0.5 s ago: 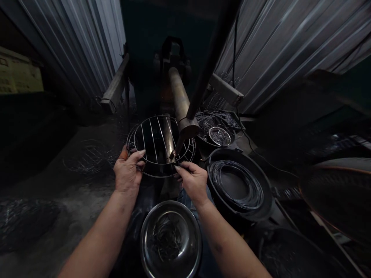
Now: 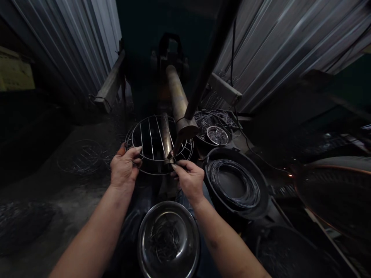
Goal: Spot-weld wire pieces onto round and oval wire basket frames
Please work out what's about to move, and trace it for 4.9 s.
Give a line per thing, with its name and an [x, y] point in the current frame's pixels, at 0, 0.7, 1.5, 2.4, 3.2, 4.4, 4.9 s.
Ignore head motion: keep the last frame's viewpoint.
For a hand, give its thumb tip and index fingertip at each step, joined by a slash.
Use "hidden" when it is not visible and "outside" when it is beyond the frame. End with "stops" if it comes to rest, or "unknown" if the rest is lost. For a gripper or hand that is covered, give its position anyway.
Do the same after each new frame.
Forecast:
round wire basket frame: [159, 144] [159, 145] [160, 145] [158, 154] [156, 149] [160, 147] [160, 147]
short wire piece: hidden hidden hidden [168, 235] [172, 166] [174, 163] hidden
left hand: [143, 148]/[134, 146] [137, 136]/[130, 135] [139, 135]/[132, 132] [139, 158]/[127, 155] [138, 154]/[125, 150] [143, 144]/[132, 145] [142, 146]/[132, 144]

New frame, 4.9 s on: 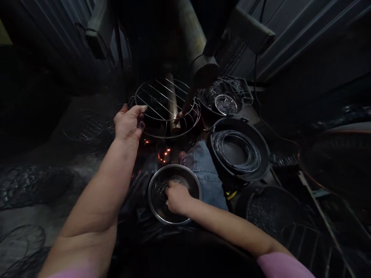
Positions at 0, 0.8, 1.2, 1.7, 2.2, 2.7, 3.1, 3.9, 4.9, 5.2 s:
round wire basket frame: [165, 108] [170, 108] [169, 103] [170, 102] [170, 103] [162, 107] [155, 111] [163, 108] stops
left hand: [147, 106]/[135, 105] [154, 111]/[141, 110] [154, 107]/[140, 103] [154, 104]/[139, 103] [155, 102]/[140, 100] unknown
right hand: [169, 199]/[168, 195] [184, 129]/[179, 129] [183, 128]/[181, 128] [182, 124]/[181, 125] [182, 122]/[180, 124] [167, 186]/[165, 183] [170, 200]/[165, 199] [182, 127]/[179, 126] stops

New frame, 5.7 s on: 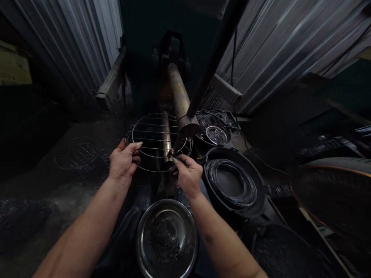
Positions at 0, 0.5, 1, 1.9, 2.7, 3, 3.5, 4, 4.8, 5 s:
short wire piece: hidden hidden hidden hidden [163, 173] [167, 171] [170, 162] [172, 163] [173, 159] [173, 158]
left hand: [143, 144]/[130, 143] [143, 142]/[128, 139] [143, 142]/[132, 141] [141, 138]/[130, 135] [141, 138]/[130, 135] [142, 140]/[131, 138] [144, 147]/[134, 144] stops
right hand: [174, 158]/[172, 159] [175, 164]/[173, 162] [178, 168]/[176, 165] [162, 255]/[155, 254] [165, 177]/[161, 178] [168, 173]/[165, 173] [171, 165]/[168, 163] [173, 167]/[172, 167] [174, 162]/[174, 162] [174, 160]/[174, 161]

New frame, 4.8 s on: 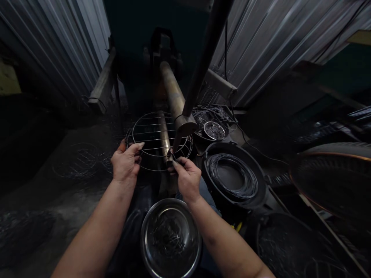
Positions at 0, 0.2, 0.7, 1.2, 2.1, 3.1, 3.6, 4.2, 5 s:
short wire piece: hidden hidden hidden hidden [173, 164] [172, 156] [173, 162] hidden hidden
left hand: [144, 143]/[133, 143] [143, 142]/[132, 144] [142, 146]/[131, 147] [135, 137]/[126, 135] [140, 153]/[130, 153] [141, 147]/[130, 148] [141, 146]/[130, 148] [142, 144]/[133, 147] [139, 147]/[129, 147]
right hand: [174, 161]/[174, 162] [174, 160]/[174, 160] [178, 165]/[175, 164] [172, 257]/[167, 251] [175, 166]/[171, 163] [173, 158]/[172, 158] [175, 165]/[173, 162] [179, 178]/[175, 174] [177, 232]/[173, 238]

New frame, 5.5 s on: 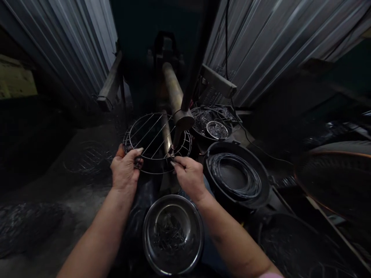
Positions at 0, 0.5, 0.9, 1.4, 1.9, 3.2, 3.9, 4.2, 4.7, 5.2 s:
short wire piece: [170, 161] [172, 158] [172, 157] [172, 153] hidden hidden hidden hidden hidden hidden
short wire piece: hidden hidden hidden hidden hidden [203, 189] [172, 162] [172, 160] [172, 157] [173, 155]
left hand: [143, 149]/[133, 148] [144, 146]/[134, 144] [145, 145]/[135, 142] [145, 141]/[135, 143] unknown
right hand: [175, 161]/[170, 160] [174, 159]/[172, 159] [174, 159]/[173, 159] [174, 154]/[173, 155] [168, 201]/[164, 197] [202, 195]/[202, 193] [175, 163]/[171, 163] [173, 161]/[170, 160] [174, 158]/[172, 157] [175, 156]/[173, 156]

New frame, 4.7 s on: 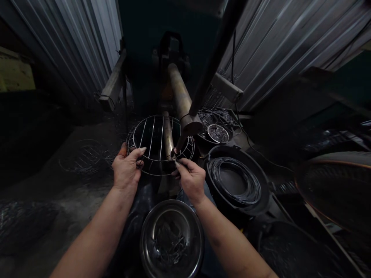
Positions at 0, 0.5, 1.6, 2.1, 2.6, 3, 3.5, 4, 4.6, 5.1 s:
left hand: [146, 148]/[133, 147] [147, 146]/[134, 145] [148, 144]/[137, 145] [142, 141]/[132, 138] [141, 141]/[130, 139] [140, 142]/[127, 141] [141, 146]/[129, 144] [147, 149]/[136, 147] [146, 147]/[135, 143] [147, 144]/[138, 141]
right hand: [177, 162]/[174, 161] [178, 160]/[176, 160] [181, 166]/[178, 164] [163, 263]/[166, 252] [180, 264]/[172, 258] [178, 256]/[172, 246] [177, 260]/[171, 258] [184, 168]/[179, 167] [179, 166]/[178, 165] [179, 162]/[177, 161]

